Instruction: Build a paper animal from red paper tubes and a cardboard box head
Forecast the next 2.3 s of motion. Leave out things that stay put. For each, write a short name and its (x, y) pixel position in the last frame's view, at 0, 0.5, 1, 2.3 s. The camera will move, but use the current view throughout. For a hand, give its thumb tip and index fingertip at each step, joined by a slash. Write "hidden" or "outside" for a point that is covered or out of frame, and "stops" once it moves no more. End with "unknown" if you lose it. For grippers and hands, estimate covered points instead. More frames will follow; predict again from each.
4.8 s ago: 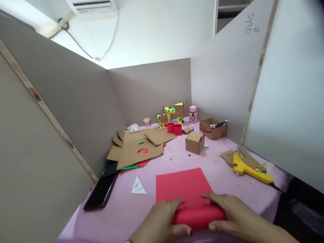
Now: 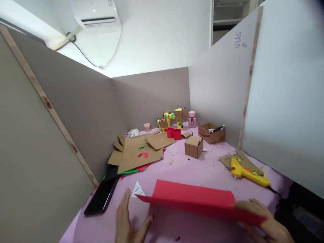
red paper sheet: (196, 200) (192, 204) (185, 209) (201, 211)
right hand: (237, 226)/(230, 215) (245, 234)/(233, 199) (206, 207)/(198, 202) (211, 192)/(212, 206)

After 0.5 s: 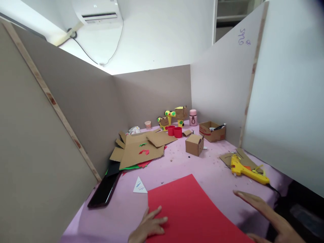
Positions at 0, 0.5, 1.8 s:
red paper sheet: (192, 200) (186, 204) (200, 206)
right hand: (243, 230)/(232, 196) (205, 203)/(198, 198) (211, 189)/(212, 202)

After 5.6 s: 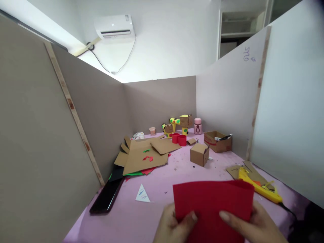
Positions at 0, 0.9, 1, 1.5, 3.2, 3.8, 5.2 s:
red paper sheet: (212, 208) (197, 187) (196, 186) (197, 186) (210, 208) (203, 206) (193, 187)
left hand: (198, 209)/(202, 201) (190, 192)/(193, 181) (190, 191)/(193, 180) (190, 191)/(193, 181) (175, 189)/(183, 201) (197, 195)/(192, 170) (195, 206)/(188, 186)
right hand: (219, 206)/(215, 199) (199, 192)/(191, 179) (199, 192)/(192, 180) (200, 193)/(192, 181) (238, 189)/(244, 198) (203, 201)/(207, 215) (200, 196)/(192, 189)

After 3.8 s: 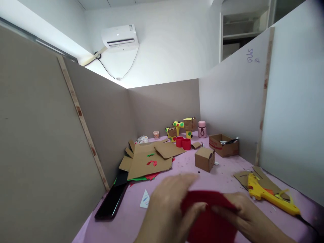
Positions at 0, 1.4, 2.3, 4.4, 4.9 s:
red paper sheet: (210, 216) (199, 194) (199, 188) (199, 203) (194, 194)
left hand: (202, 204)/(197, 177) (202, 215)/(194, 192) (201, 211)/(196, 195) (184, 191)/(188, 209) (176, 185)/(178, 196)
right hand: (209, 210)/(214, 226) (207, 205)/(198, 196) (205, 203)/(196, 195) (218, 202)/(212, 210) (230, 172)/(223, 160)

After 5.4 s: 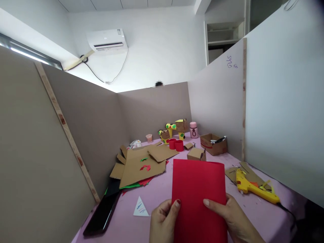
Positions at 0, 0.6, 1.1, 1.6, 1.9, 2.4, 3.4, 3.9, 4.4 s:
red paper sheet: (199, 199) (195, 207) (197, 224) (200, 231) (198, 228) (199, 229) (196, 222) (194, 222) (195, 224)
left hand: (181, 199)/(184, 203) (179, 196)/(180, 205) (187, 203)/(186, 210) (187, 205)/(186, 209) (187, 205)/(186, 208) (187, 204)/(186, 208) (185, 207)/(182, 196) outside/(209, 227) outside
right hand: (205, 198)/(199, 191) (215, 204)/(219, 217) (220, 228)/(216, 227) outside outside/(197, 234) (235, 241)/(226, 208) (204, 225)/(197, 205) (207, 225)/(198, 206) (204, 226)/(198, 205)

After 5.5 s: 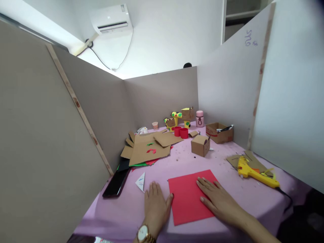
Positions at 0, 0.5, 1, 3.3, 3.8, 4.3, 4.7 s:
red paper sheet: (192, 196) (192, 196) (192, 196) (206, 205) (209, 201) (212, 201) (217, 202)
left hand: (171, 194)/(160, 183) (158, 180)/(162, 184) (157, 180)/(160, 184) (181, 225)/(186, 219) (190, 197)/(188, 198) (200, 213)/(193, 181) (208, 225)/(209, 200)
right hand: (201, 198)/(196, 182) (199, 198)/(196, 183) (199, 198)/(197, 183) (215, 239)/(205, 232) unknown

